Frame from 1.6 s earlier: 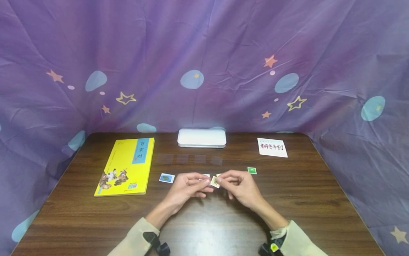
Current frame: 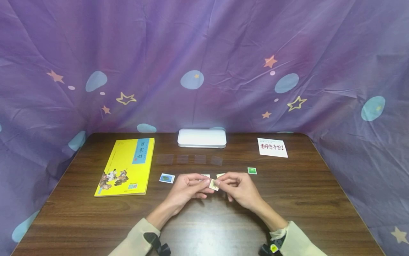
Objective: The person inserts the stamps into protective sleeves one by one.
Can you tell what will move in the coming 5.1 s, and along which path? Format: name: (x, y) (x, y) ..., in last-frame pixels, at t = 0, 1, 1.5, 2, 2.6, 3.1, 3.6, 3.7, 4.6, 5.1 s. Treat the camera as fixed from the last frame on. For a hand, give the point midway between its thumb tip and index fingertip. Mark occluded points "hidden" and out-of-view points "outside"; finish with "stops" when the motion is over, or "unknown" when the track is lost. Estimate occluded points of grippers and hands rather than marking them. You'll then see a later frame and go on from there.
beige stamp: (214, 184) (213, 185) (212, 184) (213, 184) (216, 181) (226, 175) (237, 176) (237, 176) hidden hidden
clear plastic stamp sleeve: (208, 183) (211, 185) (212, 184) (212, 184) (215, 181) (226, 175) (237, 176) (237, 176) hidden hidden
clear plastic stamp sleeve: (217, 161) (217, 161) (217, 161) (217, 161) (217, 161) hidden hidden hidden (218, 164) (203, 173)
left hand: (216, 180) (219, 182) (219, 181) (220, 181) (218, 178) (230, 171) (239, 170) (233, 167) (224, 160) (213, 166)
right hand: (221, 182) (221, 184) (221, 184) (222, 185) (225, 182) (232, 172) (241, 172) (241, 172) (228, 181) (227, 180)

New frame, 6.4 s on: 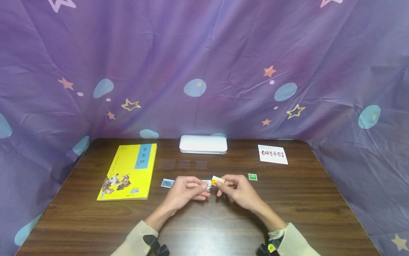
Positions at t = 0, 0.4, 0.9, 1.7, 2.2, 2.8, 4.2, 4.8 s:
right hand: (221, 183) (221, 184) (221, 184) (221, 183) (221, 183) (220, 185) (219, 190) (219, 192)

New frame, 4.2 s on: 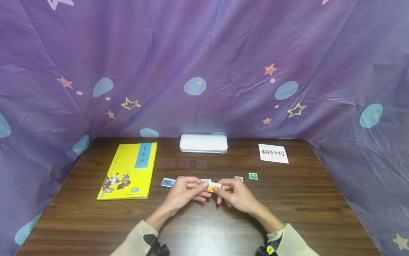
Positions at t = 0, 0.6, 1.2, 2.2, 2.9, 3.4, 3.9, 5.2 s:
orange and white stamp: (214, 187) (214, 188) (212, 187) (210, 186) (210, 187) (209, 185) (212, 182) (223, 180)
clear plastic stamp sleeve: (208, 186) (209, 188) (210, 187) (209, 186) (209, 187) (209, 185) (212, 182) (223, 180)
left hand: (213, 184) (214, 188) (214, 186) (215, 183) (216, 183) (212, 181) (214, 177) (224, 176)
right hand: (219, 190) (219, 191) (220, 187) (220, 188) (219, 188) (220, 186) (222, 184) (232, 176)

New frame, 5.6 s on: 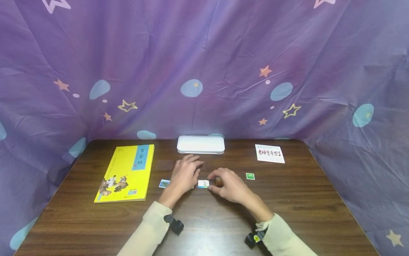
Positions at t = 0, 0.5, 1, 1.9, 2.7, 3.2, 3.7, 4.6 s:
clear plastic stamp sleeve: hidden (200, 169) (200, 163) (193, 177) (197, 186) (199, 182) stops
left hand: (208, 165) (207, 167) (207, 162) (198, 169) (202, 176) (202, 176) (203, 177) (204, 180)
right hand: (215, 181) (209, 185) (210, 185) (209, 187) (214, 179) stops

